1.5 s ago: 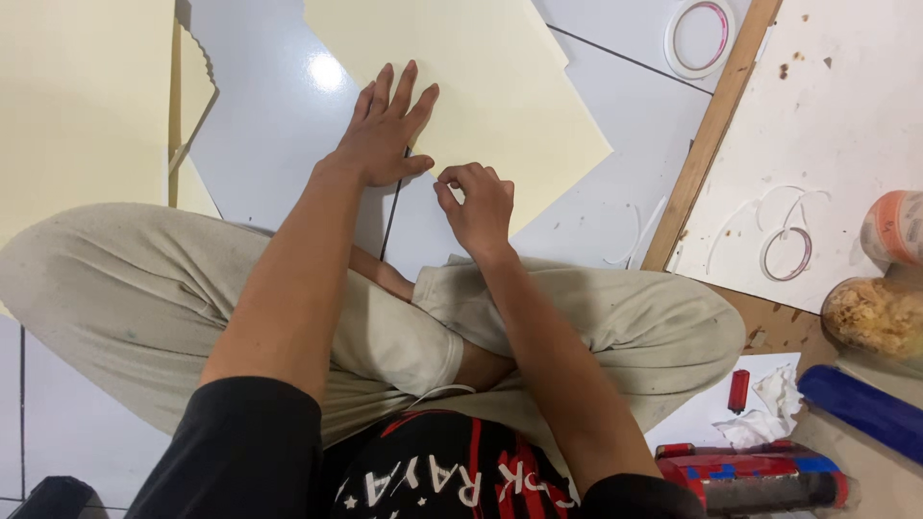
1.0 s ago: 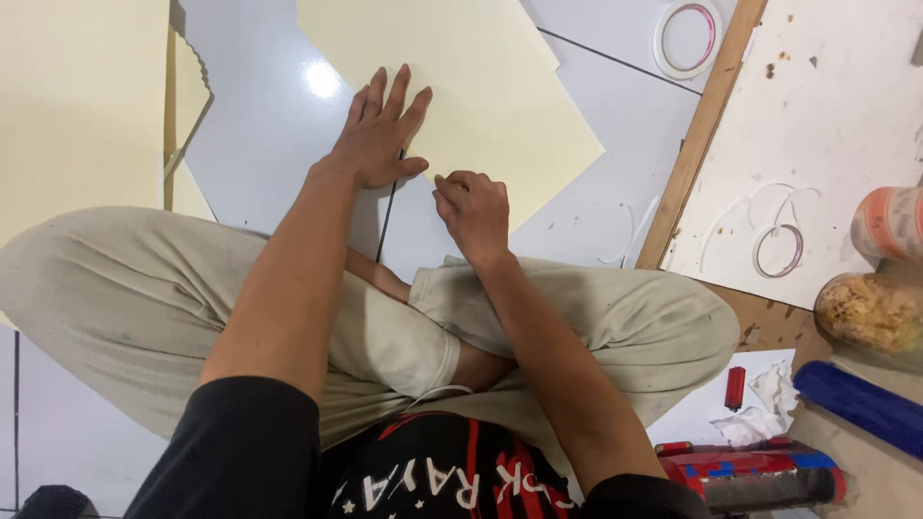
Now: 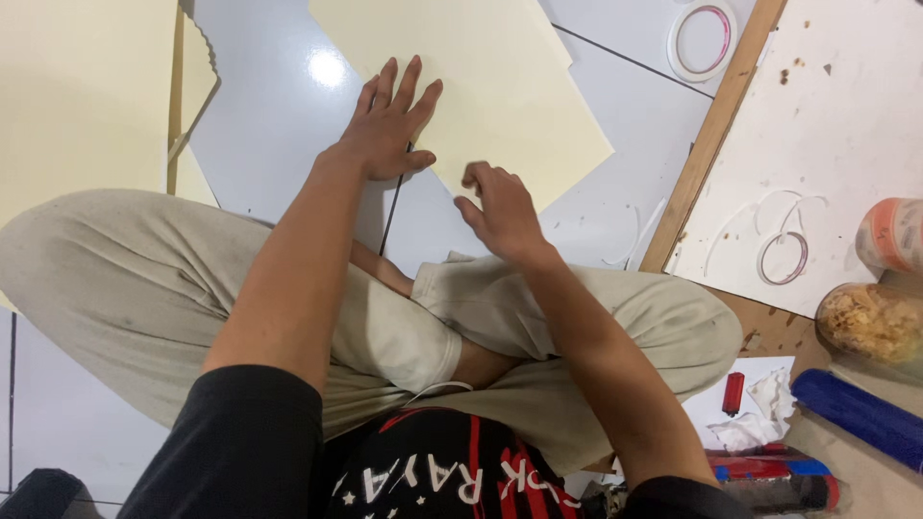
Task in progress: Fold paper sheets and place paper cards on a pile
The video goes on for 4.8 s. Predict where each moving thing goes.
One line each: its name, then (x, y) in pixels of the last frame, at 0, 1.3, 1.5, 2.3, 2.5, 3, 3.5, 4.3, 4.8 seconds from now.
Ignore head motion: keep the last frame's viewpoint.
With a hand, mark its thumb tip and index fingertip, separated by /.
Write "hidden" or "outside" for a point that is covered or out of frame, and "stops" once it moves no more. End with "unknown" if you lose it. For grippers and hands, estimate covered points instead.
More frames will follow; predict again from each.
right hand: (462, 208)/(470, 195) (457, 207)/(460, 190) (448, 192)/(448, 174) (447, 193)/(447, 183) (449, 200)/(448, 190) (453, 189)/(445, 185) (451, 190)/(447, 184) (456, 172)/(443, 168) (487, 195)/(479, 205)

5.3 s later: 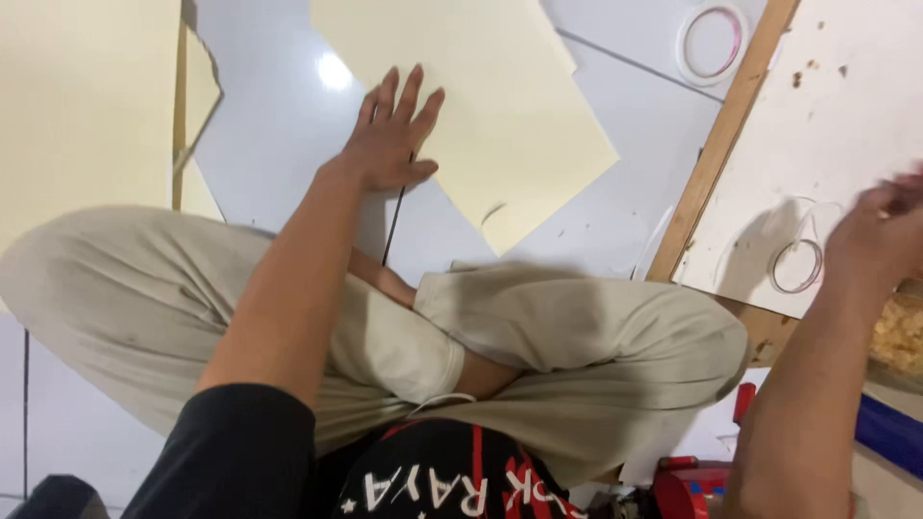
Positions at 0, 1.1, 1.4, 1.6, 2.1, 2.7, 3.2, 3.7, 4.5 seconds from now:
right hand: (892, 178)/(870, 189) (799, 181)/(812, 173) (630, 125)/(634, 112) (574, 86)/(571, 85) (573, 85)/(571, 86) (561, 87)/(576, 84) (571, 84)/(570, 94) (578, 86)/(575, 93) (883, 303)/(908, 309)

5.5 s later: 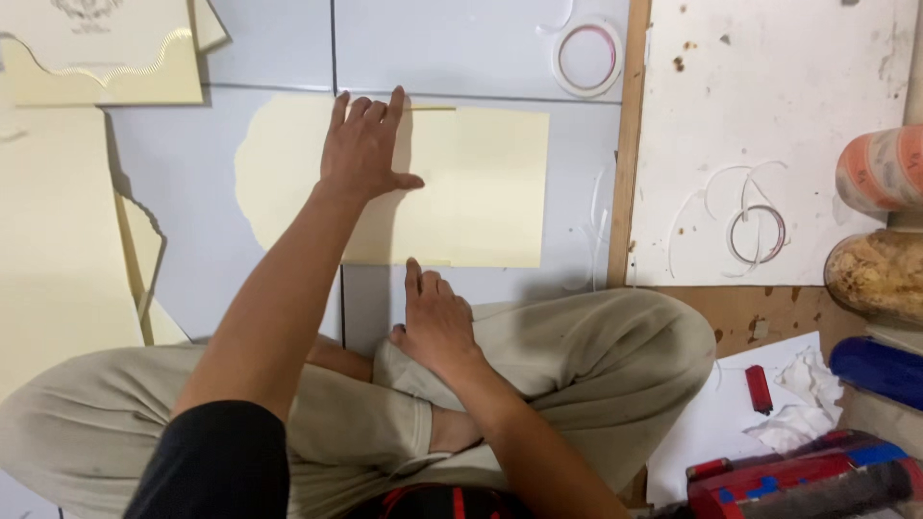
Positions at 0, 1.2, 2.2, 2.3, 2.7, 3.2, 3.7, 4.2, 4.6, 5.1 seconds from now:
left hand: (424, 193)/(399, 99) (390, 271)/(422, 141) (390, 272)/(422, 144) (390, 272)/(422, 145) (386, 270)/(420, 144) (380, 248)/(411, 154) (371, 202)/(401, 149) (379, 205)/(405, 155) (380, 224)/(394, 164) (360, 261)/(344, 199)
right hand: (395, 338)/(414, 270) (398, 329)/(412, 268) (570, 204)/(509, 183) (553, 176)/(486, 161) (469, 139)/(443, 104) (423, 208)/(447, 164) (415, 161)/(447, 125) (411, 186)/(444, 147) (407, 215)/(443, 174) (398, 212)/(441, 171)

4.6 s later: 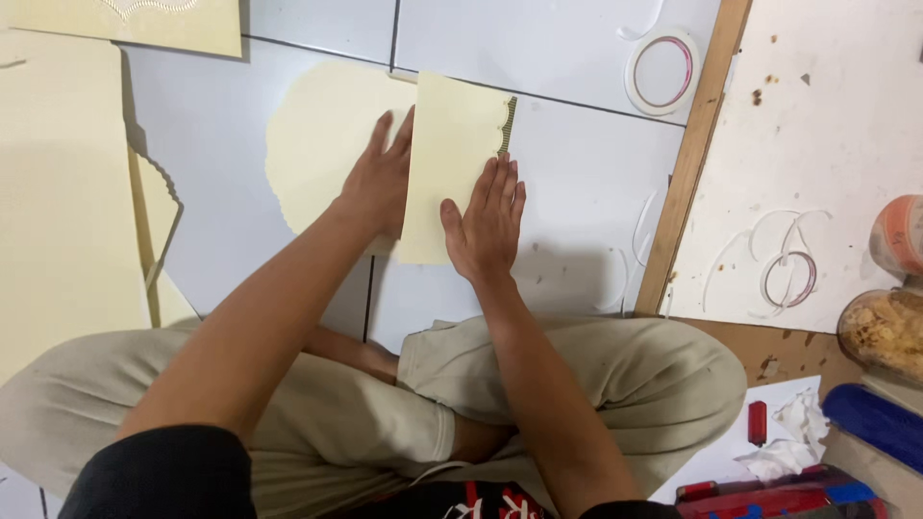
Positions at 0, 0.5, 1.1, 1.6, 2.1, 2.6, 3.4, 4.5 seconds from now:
left hand: (419, 215)/(443, 152) (392, 251)/(383, 182) (440, 263)/(436, 214) (444, 288)/(423, 240) (433, 238)/(421, 195) (433, 237)/(420, 193) stops
right hand: (449, 208)/(490, 168) (439, 204)/(490, 166) (439, 200)/(491, 162) (444, 203)/(491, 166) (449, 160)/(500, 118) (453, 108)/(462, 93) (440, 104)/(449, 97) (422, 97)/(426, 60)

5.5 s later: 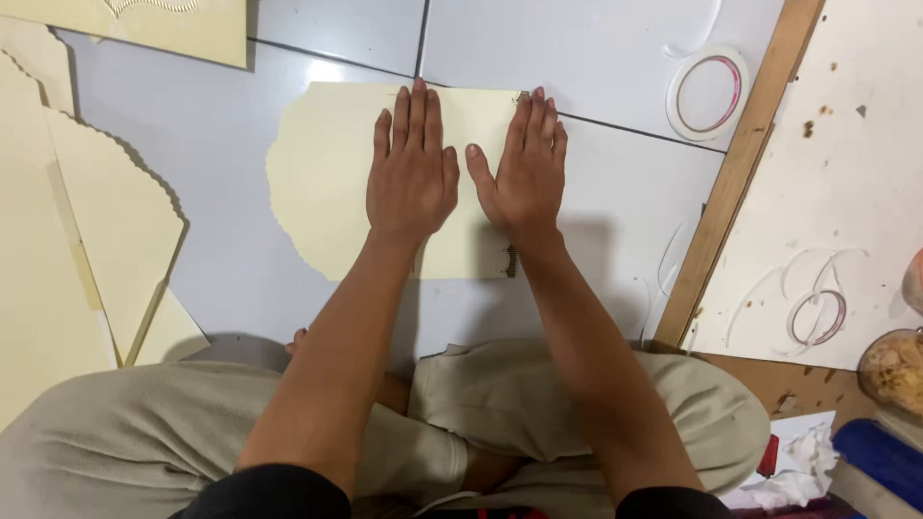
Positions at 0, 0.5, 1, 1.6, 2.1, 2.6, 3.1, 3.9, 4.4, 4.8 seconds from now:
left hand: (449, 152)/(430, 99) (442, 158)/(437, 96) (513, 143)/(497, 77) (470, 150)/(433, 90) (448, 158)/(403, 93) (446, 188)/(396, 105) (439, 308)/(357, 230) (395, 309)/(443, 292) (434, 339)/(455, 220) (462, 322)/(454, 214)
right hand: (476, 152)/(525, 103) (470, 141)/(518, 85) (480, 139)/(503, 81) (475, 144)/(517, 85) (475, 148)/(517, 88) (486, 184)/(510, 146) (543, 296)/(556, 287) (668, 330)/(609, 293) (569, 282)/(571, 252) (500, 284)/(527, 223)

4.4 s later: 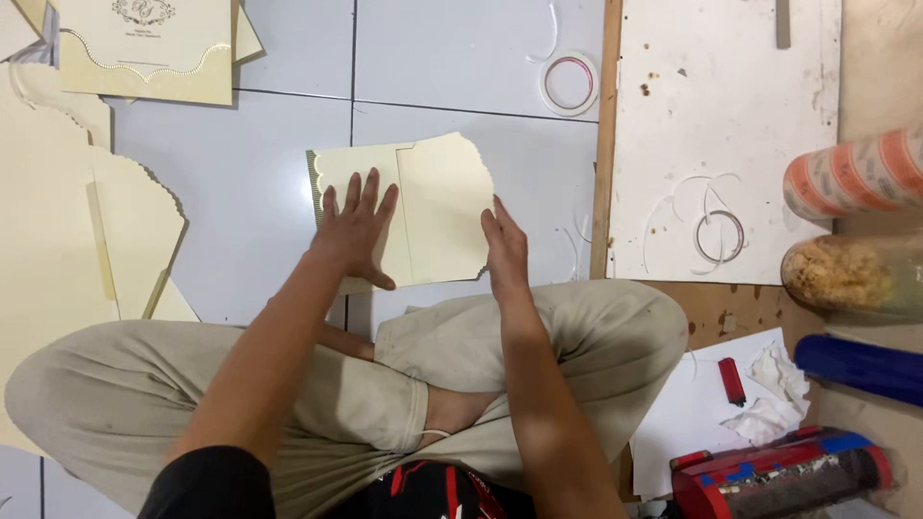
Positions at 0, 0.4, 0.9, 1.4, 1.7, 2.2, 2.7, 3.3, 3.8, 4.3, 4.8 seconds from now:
left hand: (392, 296)/(394, 193) (414, 279)/(396, 193) (383, 273)/(365, 195) (391, 284)/(368, 213) (389, 288)/(368, 211) (390, 287)/(368, 208) (390, 294)/(367, 213) (370, 260)/(376, 244) outside (119, 365)/(78, 335) outside
right hand: (487, 220)/(491, 206) (428, 221)/(445, 180) (381, 221)/(403, 185) (377, 248)/(413, 211) (389, 219)/(419, 182) (391, 284)/(426, 238) (393, 329)/(434, 306) (471, 252)/(455, 263) (471, 256)/(458, 266) (462, 257)/(450, 267) (455, 261)/(445, 271)

